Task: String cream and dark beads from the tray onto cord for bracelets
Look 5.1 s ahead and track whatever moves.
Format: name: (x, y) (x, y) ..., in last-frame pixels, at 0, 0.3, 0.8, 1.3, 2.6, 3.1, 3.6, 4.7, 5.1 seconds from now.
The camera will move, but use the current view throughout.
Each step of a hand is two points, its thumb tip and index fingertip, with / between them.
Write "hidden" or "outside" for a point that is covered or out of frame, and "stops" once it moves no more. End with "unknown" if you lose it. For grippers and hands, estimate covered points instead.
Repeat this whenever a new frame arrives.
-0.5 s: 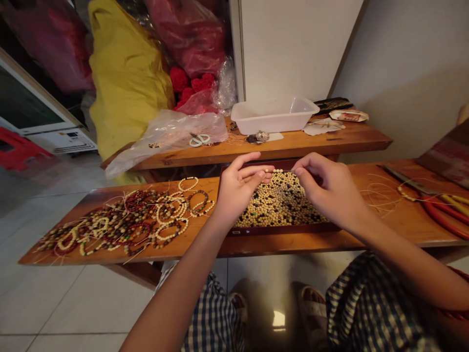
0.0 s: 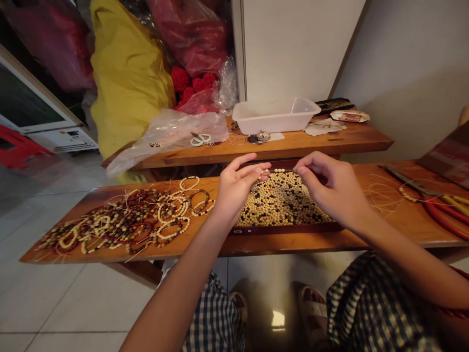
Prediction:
left hand: (264, 170)/(258, 156) (262, 169)/(255, 160) (256, 172)/(251, 164) (258, 169)/(251, 162) (257, 170)/(249, 159) (262, 173)/(259, 164) (259, 167)/(262, 160) (242, 186)/(239, 193) (235, 190)/(239, 193)
right hand: (296, 171)/(296, 176) (297, 175)/(294, 179) (293, 180)/(287, 179) (294, 179)/(289, 178) (293, 176)/(290, 179) (293, 178)/(289, 178) (290, 180)/(287, 186) (294, 173)/(293, 180) (293, 175)/(290, 182)

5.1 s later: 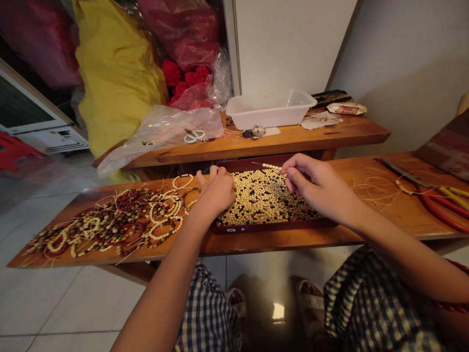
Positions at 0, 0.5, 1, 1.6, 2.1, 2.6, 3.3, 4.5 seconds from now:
thin beading cord with threaded beads: (272, 167) (272, 169) (271, 172) (268, 174) (275, 167) (264, 176) (272, 177) (275, 173)
left hand: (229, 188)/(233, 190) (249, 172)/(251, 165) (252, 167)/(253, 170) (253, 164)/(250, 167) (257, 174)/(251, 176) (256, 177)/(259, 178) (274, 176)/(273, 186) (268, 178)/(270, 188)
right hand: (286, 170)/(284, 178) (288, 172)/(286, 178) (287, 178)/(282, 183) (285, 181)/(281, 187) (292, 155)/(293, 163) (291, 153)/(300, 163) (288, 156)/(303, 163) (283, 172)/(279, 175)

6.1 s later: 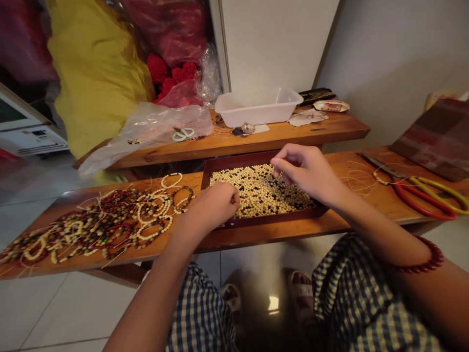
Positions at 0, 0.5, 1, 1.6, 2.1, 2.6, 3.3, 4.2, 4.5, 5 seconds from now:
thin beading cord with threaded beads: (272, 170) (267, 173) (260, 175) (254, 173) (254, 173) (255, 170) (256, 165) (256, 163) (257, 163) (255, 167)
small handful of cream and dark beads: hidden hidden (242, 186) (243, 180) (244, 177) (241, 172) (235, 166) (235, 161) stops
left hand: (234, 199)/(235, 200) (237, 200)/(241, 204) (244, 190)/(247, 183) (242, 181)/(245, 173) (242, 178)/(243, 172) (239, 175)/(241, 168) (231, 170)/(232, 163) (233, 166)/(232, 159) (234, 166)/(234, 159) (234, 165)/(233, 155)
right hand: (271, 162)/(275, 170) (268, 165)/(269, 172) (266, 161)/(269, 168) (278, 155)/(278, 161) (280, 156)/(276, 161) (272, 171)/(271, 176) (274, 160)/(277, 167) (279, 162)/(280, 167) (280, 163)/(280, 168) (277, 180)/(268, 177)

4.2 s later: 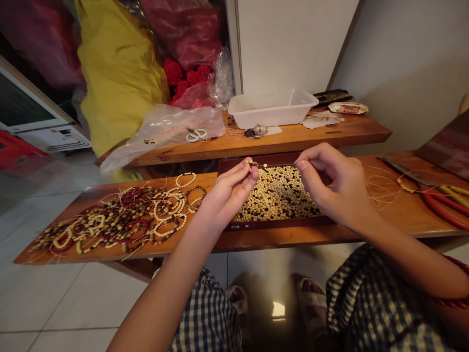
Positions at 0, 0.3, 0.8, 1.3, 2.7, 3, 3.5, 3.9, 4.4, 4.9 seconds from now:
left hand: (249, 168)/(250, 161) (251, 168)/(251, 161) (250, 167)/(251, 157) (246, 164)/(246, 150) (258, 170)/(258, 163) (259, 171)/(258, 165) (257, 167)/(254, 160) (259, 171)/(260, 163) stops
right hand: (298, 165)/(300, 171) (300, 167)/(300, 172) (296, 184)/(288, 180) (289, 185)/(282, 182) (296, 176)/(290, 178) (294, 183)/(288, 183) (293, 169)/(290, 177) (298, 170)/(296, 177) stops

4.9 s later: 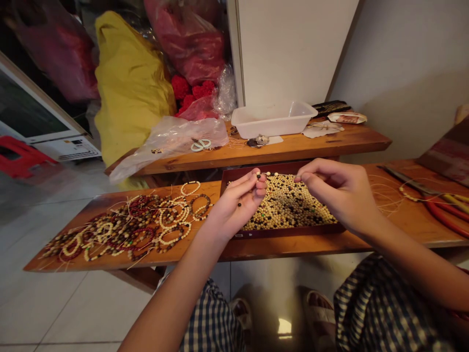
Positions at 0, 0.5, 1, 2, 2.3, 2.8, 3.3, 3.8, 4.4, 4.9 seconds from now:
left hand: (259, 178)/(261, 172) (263, 181)/(264, 175) (258, 178)/(259, 171) (260, 180)/(261, 171) (258, 179)/(261, 168) (262, 181)/(261, 176) (263, 183)/(265, 177) (267, 186)/(269, 180) (261, 183)/(255, 166) (263, 184)/(259, 167)
right hand: (300, 178)/(299, 187) (297, 183)/(295, 190) (297, 183)/(296, 190) (298, 184)/(296, 193) (292, 183)/(289, 191) (293, 186)/(293, 193) (297, 185)/(295, 192) (291, 188)/(291, 196) stops

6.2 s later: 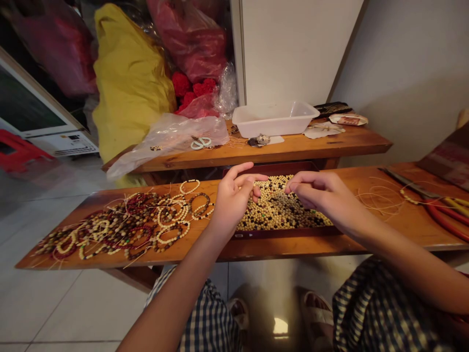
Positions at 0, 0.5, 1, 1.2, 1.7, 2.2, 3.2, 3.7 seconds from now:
thin beading cord with threaded beads: (273, 185) (273, 184) (273, 184) (269, 187) (262, 193) stops
left hand: (256, 180)/(254, 166) (257, 178)/(255, 167) (258, 178)/(256, 168) (252, 175)/(254, 168) (240, 176)/(255, 166) stops
right hand: (290, 188)/(288, 195) (291, 188)/(291, 197) (290, 195)/(284, 194) (287, 194)/(281, 195) (284, 199)/(280, 204) (284, 201)/(280, 205) (286, 202)/(282, 206) (283, 201)/(279, 204)

